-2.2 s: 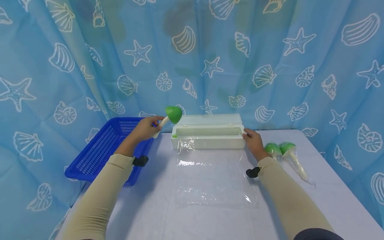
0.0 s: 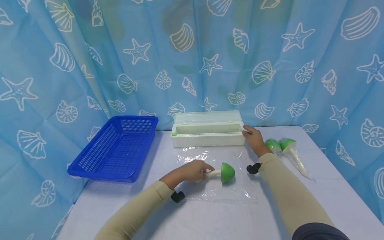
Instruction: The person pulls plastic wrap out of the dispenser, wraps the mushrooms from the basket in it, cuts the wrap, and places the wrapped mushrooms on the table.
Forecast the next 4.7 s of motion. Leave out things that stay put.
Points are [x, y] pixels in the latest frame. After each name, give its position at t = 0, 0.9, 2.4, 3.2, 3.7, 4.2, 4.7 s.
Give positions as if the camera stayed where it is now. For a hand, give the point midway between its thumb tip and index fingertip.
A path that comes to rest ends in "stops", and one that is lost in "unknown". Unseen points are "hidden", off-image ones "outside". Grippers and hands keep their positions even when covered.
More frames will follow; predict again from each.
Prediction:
green-capped toy mushroom: [221, 173] [221, 177] [219, 171] [218, 169] [217, 166] [216, 158] [213, 151]
clear plastic wrap sheet: [216, 175] [214, 174] [214, 165] [212, 163] [211, 159] [209, 153] [207, 149]
left hand: [213, 172] [194, 195] [188, 170] [191, 171] [192, 169] [190, 160] [188, 153]
right hand: [245, 128] [248, 153] [245, 157] [236, 167] [232, 170] [232, 155] [229, 146]

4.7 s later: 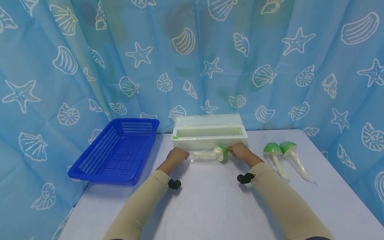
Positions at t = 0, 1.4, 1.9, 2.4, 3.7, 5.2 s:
left hand: [189, 156] [187, 151] [191, 155] [187, 157] [185, 136] [185, 138]
right hand: [230, 149] [232, 148] [231, 148] [231, 148] [195, 133] [194, 136]

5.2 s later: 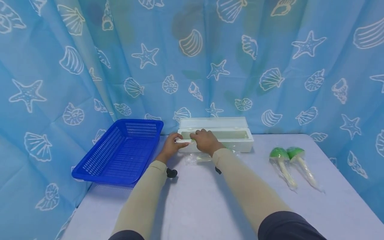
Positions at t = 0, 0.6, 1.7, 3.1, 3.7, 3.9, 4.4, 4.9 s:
green-capped toy mushroom: [207, 159] [207, 159] [207, 159] [225, 155] [225, 155] [223, 157] [222, 154] [229, 157]
clear plastic wrap sheet: [200, 157] [200, 157] [200, 157] [228, 154] [230, 156] [228, 158] [229, 155] [241, 160]
left hand: [189, 141] [188, 141] [191, 142] [207, 163] [208, 152] [208, 158] [208, 159] [213, 159]
right hand: [198, 139] [228, 138] [236, 140] [229, 147] [227, 144] [225, 145] [227, 141] [226, 141]

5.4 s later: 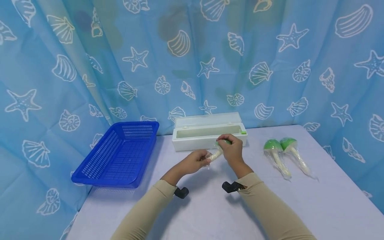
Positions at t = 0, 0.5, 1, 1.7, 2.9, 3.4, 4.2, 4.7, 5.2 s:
left hand: [214, 157] [217, 160] [218, 156] [217, 160] [209, 162] [211, 169] [209, 166] [207, 165] unknown
right hand: [220, 138] [218, 139] [220, 142] [220, 137] [218, 141] [213, 145] [217, 143] [221, 142] unknown

